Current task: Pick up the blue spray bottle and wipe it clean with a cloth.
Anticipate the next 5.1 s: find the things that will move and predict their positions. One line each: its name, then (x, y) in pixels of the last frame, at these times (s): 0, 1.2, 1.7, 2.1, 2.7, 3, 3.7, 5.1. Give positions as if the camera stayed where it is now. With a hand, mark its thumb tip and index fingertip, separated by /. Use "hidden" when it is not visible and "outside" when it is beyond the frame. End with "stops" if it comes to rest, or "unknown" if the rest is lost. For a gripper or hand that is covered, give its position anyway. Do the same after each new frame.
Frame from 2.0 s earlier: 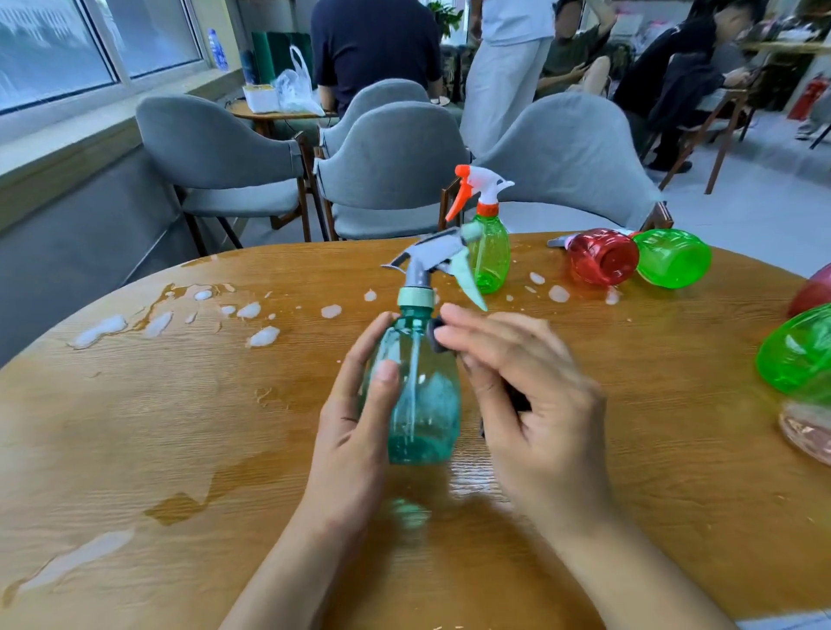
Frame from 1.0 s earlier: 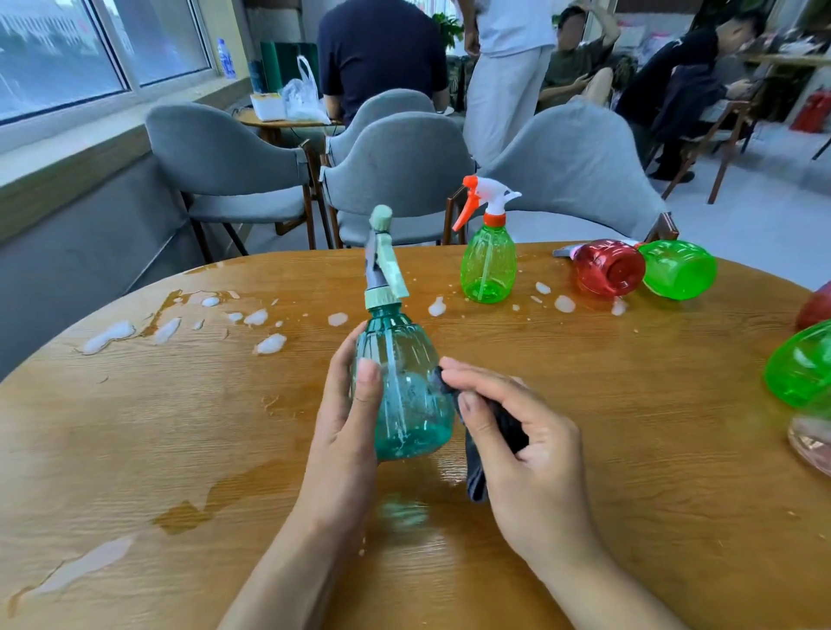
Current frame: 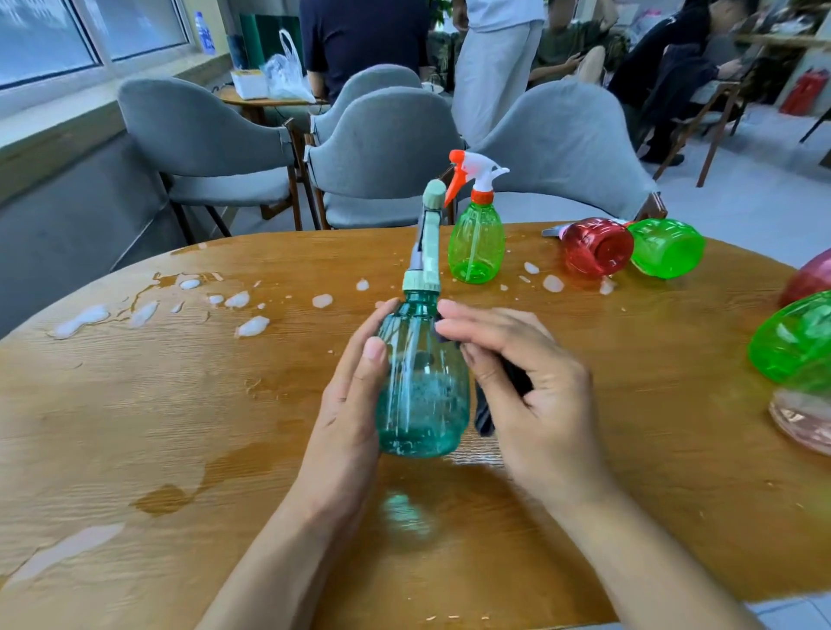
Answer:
blue-green spray bottle: (421, 360) (412, 349) (431, 389) (436, 499) outside outside (401, 595) outside
dark grey cloth: (501, 387) (485, 391) (500, 467) (533, 580) outside (695, 571) (447, 458) (489, 442)
left hand: (387, 346)/(403, 306) (390, 353)/(389, 307) (436, 422)/(412, 365) (480, 555)/(425, 443) outside/(393, 614) outside/(411, 572) outside/(374, 497) outside/(367, 516)
right hand: (470, 344)/(446, 326) (478, 350)/(459, 321) (493, 403)/(474, 377) (515, 500)/(498, 459) outside/(610, 606) (619, 514)/(603, 452) (427, 456)/(394, 433) (495, 456)/(463, 422)

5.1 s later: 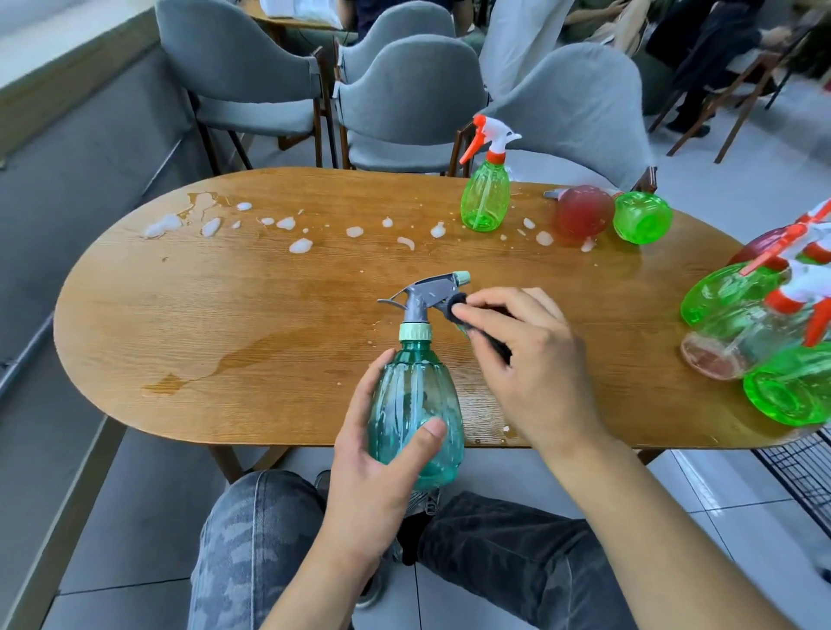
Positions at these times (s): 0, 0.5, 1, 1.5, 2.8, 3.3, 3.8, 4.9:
blue-green spray bottle: (415, 400) (412, 399) (421, 394) (442, 367) (449, 370) (443, 373) (443, 373) (445, 382)
dark grey cloth: (475, 322) (429, 337) (538, 294) (511, 374) (544, 306) (500, 253) (472, 280) (470, 253)
left hand: (443, 424)/(401, 351) (446, 431)/(405, 353) (453, 432)/(410, 346) (449, 397)/(414, 323) (487, 413)/(431, 317) (473, 417)/(430, 329) (474, 414)/(432, 328) (476, 425)/(437, 336)
right hand: (478, 330)/(461, 309) (431, 338)/(410, 320) (526, 288)/(517, 262) (490, 361)/(481, 333) (521, 288)/(507, 261) (493, 266)/(471, 244) (479, 305)/(451, 287) (489, 258)/(464, 237)

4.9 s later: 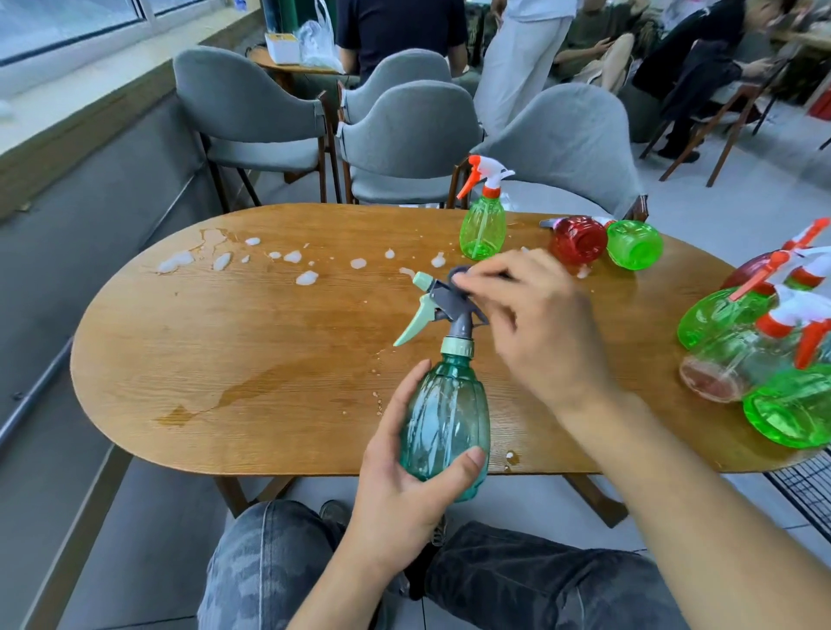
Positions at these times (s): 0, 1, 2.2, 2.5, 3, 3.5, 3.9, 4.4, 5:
blue-green spray bottle: (447, 410) (446, 416) (442, 371) (438, 361) (435, 358) (436, 364) (432, 358) (455, 351) (471, 322)
dark grey cloth: (467, 286) (504, 292) (531, 366) (456, 352) (479, 371) (513, 345) (499, 343) (533, 382) (520, 364)
left hand: (478, 452)/(438, 366) (472, 463)/(437, 369) (477, 421)/(427, 326) (480, 409)/(433, 316) (471, 404)/(423, 315) (472, 411)/(423, 319) (468, 405)/(416, 316) (424, 329)/(443, 308) (487, 361)/(453, 297)
right hand: (486, 291)/(462, 272) (487, 284)/(455, 267) (512, 337)/(486, 311) (482, 371)/(443, 339) (486, 399)/(444, 375) (516, 374)/(475, 347) (521, 353)/(489, 323) (513, 353)/(495, 328) (513, 340)/(501, 317)

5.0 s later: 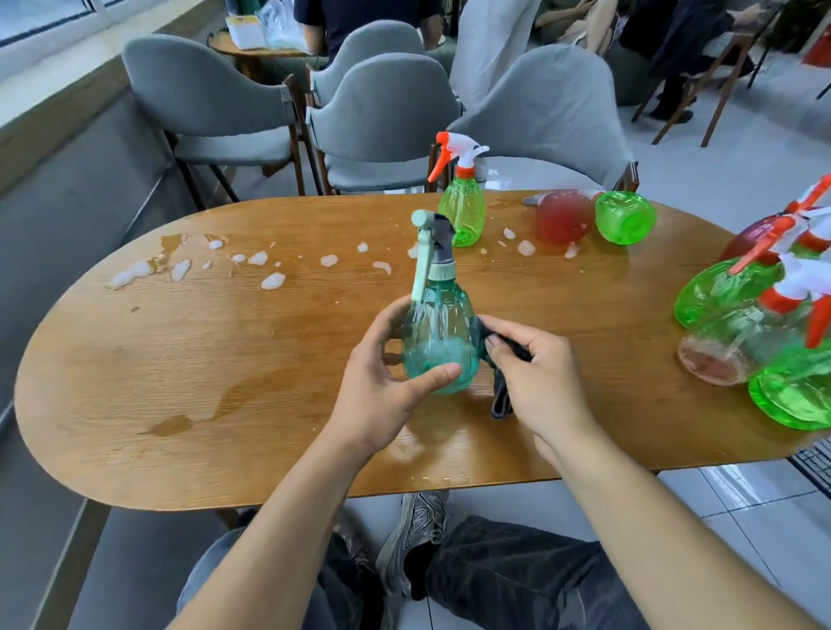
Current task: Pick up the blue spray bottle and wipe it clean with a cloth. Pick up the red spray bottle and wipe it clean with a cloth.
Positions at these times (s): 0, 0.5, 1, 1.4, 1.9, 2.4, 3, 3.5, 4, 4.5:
blue-green spray bottle: (440, 325) (421, 258) (411, 221) stops
dark grey cloth: (501, 364) (461, 283) (451, 259) (567, 292) (618, 290) (615, 279) (542, 365) (482, 412) (380, 331) (395, 326)
red spray bottle with pink trigger: (562, 216) (562, 216) (562, 216) (562, 216) (562, 216) (570, 210) (541, 252) (411, 339) (372, 375) (372, 373)
left hand: (462, 367)/(419, 296) (430, 288)/(401, 238) (421, 252)/(383, 208) (495, 288)/(453, 245) (595, 252)/(574, 196) (581, 241)/(576, 189) (582, 256)/(523, 232) (422, 388)/(399, 333) (401, 394)/(350, 337) (390, 395)/(347, 335)
right hand: (492, 338)/(477, 314) (458, 268)/(450, 249) (451, 243)/(446, 227) (573, 273)/(567, 250) (628, 276)/(624, 254) (620, 268)/(618, 248) (541, 331)/(538, 309) (473, 373)/(459, 339) (392, 344)/(366, 318) (413, 339)/(385, 317)

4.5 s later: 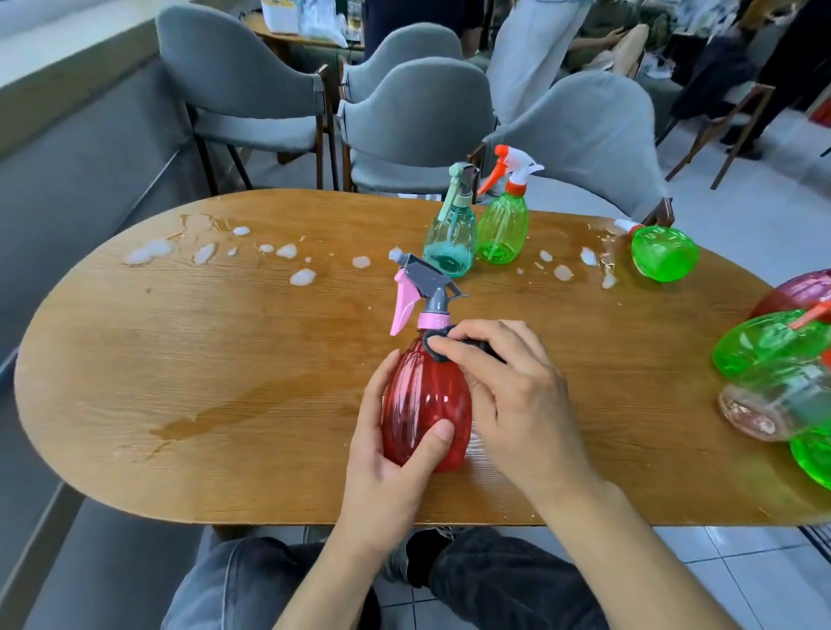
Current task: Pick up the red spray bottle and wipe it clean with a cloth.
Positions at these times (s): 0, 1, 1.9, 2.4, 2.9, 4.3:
dark grey cloth: (454, 346) (468, 376) (452, 478) (495, 395) (467, 388) (438, 415)
red spray bottle with pink trigger: (426, 394) (424, 383) (414, 372) (425, 378) (409, 370) (408, 371)
left hand: (451, 422)/(401, 349) (402, 372)/(402, 342) (392, 366)/(390, 343) (406, 376)/(406, 341) (395, 374)/(390, 337) (393, 370)/(392, 339)
right hand: (472, 362)/(445, 335) (465, 344)/(443, 333) (454, 465)/(421, 470) (482, 389)/(468, 380) (483, 381)/(457, 350) (431, 429)/(427, 381)

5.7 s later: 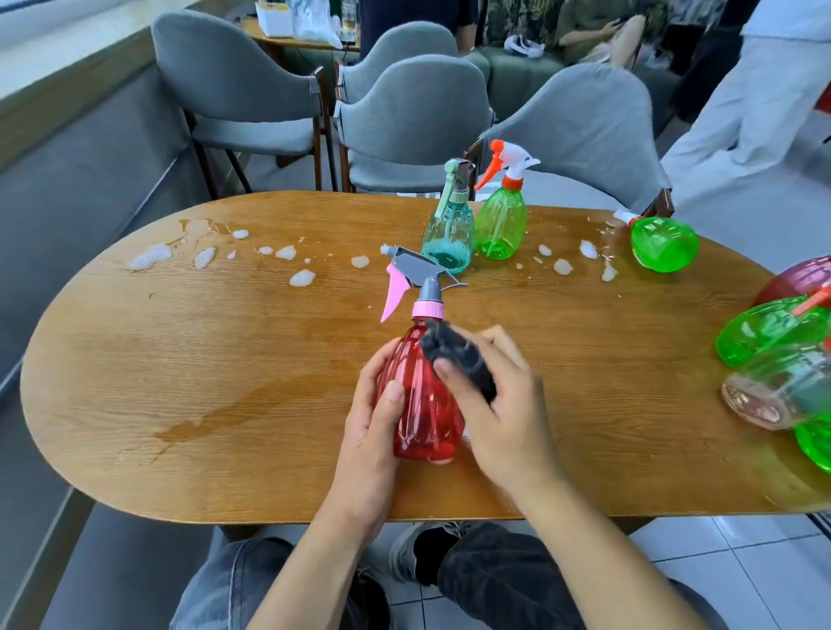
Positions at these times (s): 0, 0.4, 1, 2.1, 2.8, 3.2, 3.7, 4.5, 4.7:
dark grey cloth: (457, 359) (521, 341) (433, 447) (452, 351) (509, 441) (504, 387) (433, 414) (427, 421) (422, 499)
left hand: (405, 376)/(403, 340) (383, 377)/(391, 339) (398, 372)/(403, 331) (398, 368)/(404, 335) (386, 368)/(404, 342) (407, 378)/(410, 344) (394, 374)/(401, 336) (391, 373)/(398, 338) (393, 366)/(401, 336)
right hand: (441, 356)/(436, 333) (525, 328)/(503, 317) (424, 456)/(413, 409) (435, 343)/(430, 324) (500, 441)/(487, 395) (487, 378)/(481, 348) (417, 424)/(405, 382) (417, 432)/(404, 386) (431, 496)/(403, 459)

